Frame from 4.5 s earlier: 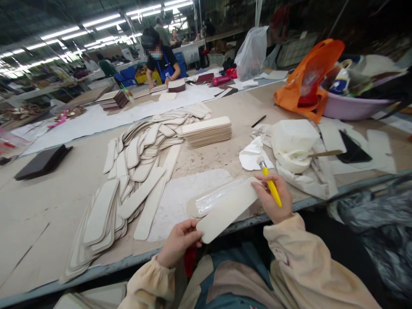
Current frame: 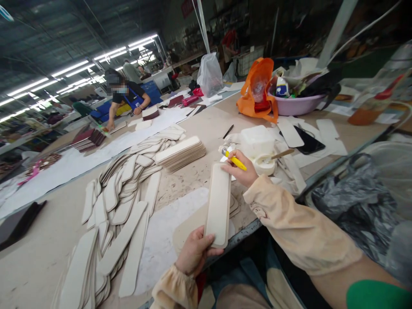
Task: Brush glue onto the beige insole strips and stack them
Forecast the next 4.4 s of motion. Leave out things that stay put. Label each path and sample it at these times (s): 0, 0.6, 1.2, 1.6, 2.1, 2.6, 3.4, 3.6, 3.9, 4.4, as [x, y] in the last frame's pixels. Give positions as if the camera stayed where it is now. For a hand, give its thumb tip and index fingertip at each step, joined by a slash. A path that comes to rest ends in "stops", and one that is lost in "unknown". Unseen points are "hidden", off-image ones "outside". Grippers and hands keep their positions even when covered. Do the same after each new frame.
yellow-handled glue brush: [235, 160] [225, 155] [199, 129] [201, 131] [216, 191] [188, 229] [237, 196] [222, 212] [194, 234] [238, 203]
cream insole strip: [219, 204] [192, 184] [176, 146] stops
beige backing strip: [219, 206] [189, 185] [174, 147] [175, 148] hidden hidden hidden hidden hidden hidden
left hand: [217, 234]/[220, 228] [170, 197]/[171, 200] [157, 151]/[155, 151] [156, 151]/[155, 154] [167, 247]/[171, 241] [176, 253]/[182, 247] stops
right hand: [223, 167]/[229, 160] [213, 159]/[219, 154] [192, 134]/[195, 129] [195, 135]/[198, 131] [212, 186]/[208, 188] [182, 226]/[185, 232] [230, 193]/[232, 198] [214, 209]/[215, 212] [187, 230]/[190, 237] [230, 197]/[231, 203]

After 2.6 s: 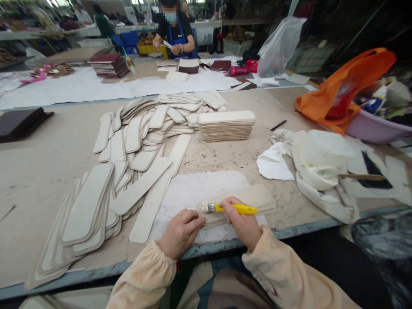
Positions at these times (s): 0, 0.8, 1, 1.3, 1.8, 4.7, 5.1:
yellow-handled glue brush: [229, 209] [294, 199] [279, 209] [234, 216] [292, 205] hidden [308, 223]
cream insole strip: [151, 206] [151, 206] [151, 206] [151, 206] [151, 206] hidden [254, 247]
right hand: [224, 203]/[221, 210] [289, 192]/[282, 197] [271, 202]/[263, 204] [229, 210]/[225, 217] [286, 196]/[278, 202] unknown

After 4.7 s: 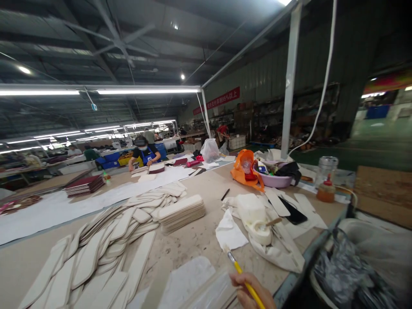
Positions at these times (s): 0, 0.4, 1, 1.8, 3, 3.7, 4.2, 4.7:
yellow-handled glue brush: hidden [256, 297] [239, 275] [236, 272] [235, 274] [248, 248] [249, 241] [246, 241]
cream insole strip: hidden outside [203, 304] outside [218, 281] outside [217, 301] [217, 302]
beige backing strip: [209, 294] [209, 294] [209, 294] [209, 294] hidden outside [218, 304] [218, 304]

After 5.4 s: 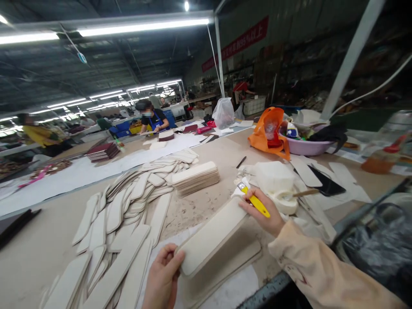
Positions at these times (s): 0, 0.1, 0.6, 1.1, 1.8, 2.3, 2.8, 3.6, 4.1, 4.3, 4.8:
yellow-handled glue brush: [255, 201] [244, 189] [219, 157] [221, 159] [346, 219] [356, 236] [316, 203] [332, 205] [319, 198] [334, 199] [352, 188]
cream insole strip: [214, 234] [206, 217] [193, 171] stops
beige backing strip: [214, 236] [205, 219] [193, 173] [195, 174] hidden hidden hidden hidden hidden hidden hidden
beige backing strip: [222, 264] [222, 264] [222, 264] [222, 264] [214, 266] [217, 263] [212, 260] [211, 265] stops
left hand: [184, 252]/[179, 252] [177, 228]/[172, 226] [173, 171]/[168, 171] [172, 175]/[168, 176] [188, 305]/[192, 284] [199, 281]/[196, 262] [190, 300]/[195, 289] outside/[189, 300] unknown
right hand: [241, 205]/[247, 200] [233, 195]/[239, 190] [210, 160]/[216, 156] [213, 160]/[218, 157] [337, 210]/[333, 212] [345, 227]/[340, 227] [306, 199]/[304, 200] [319, 197]/[321, 203] [306, 190]/[307, 196] [327, 186]/[322, 194] [374, 180]/[364, 189]

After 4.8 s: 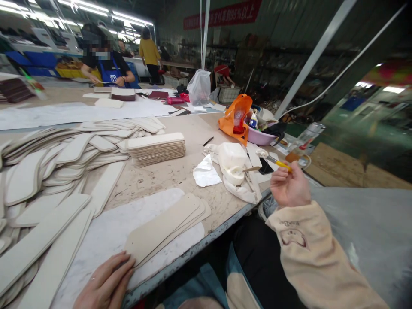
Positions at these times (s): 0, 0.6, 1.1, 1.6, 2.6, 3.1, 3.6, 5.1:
yellow-handled glue brush: [279, 163] [186, 209] [156, 227] [163, 224] [157, 241] [188, 212] [207, 197] [206, 212]
right hand: [292, 158]/[285, 164] [191, 200]/[189, 204] [151, 225]/[155, 227] [162, 220]/[166, 223] [153, 239]/[156, 242] [181, 211]/[184, 214] [201, 198]/[201, 198] [198, 213]/[196, 211]

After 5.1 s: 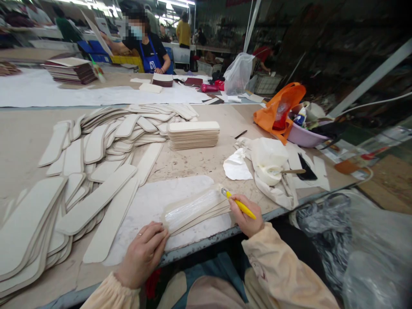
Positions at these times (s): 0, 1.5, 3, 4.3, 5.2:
yellow-handled glue brush: [239, 204] [222, 214] [254, 207] [246, 211] [235, 183]
cream insole strip: [111, 220] [111, 220] [108, 240] [204, 260] [200, 203]
left hand: [165, 237]/[171, 234] [164, 239]/[169, 238] [104, 243]/[95, 242] [195, 258]/[190, 262] [172, 219]/[161, 213]
right hand: [231, 202]/[228, 201] [216, 211]/[216, 210] [247, 208]/[243, 202] [234, 216]/[241, 212] [224, 186]/[230, 184]

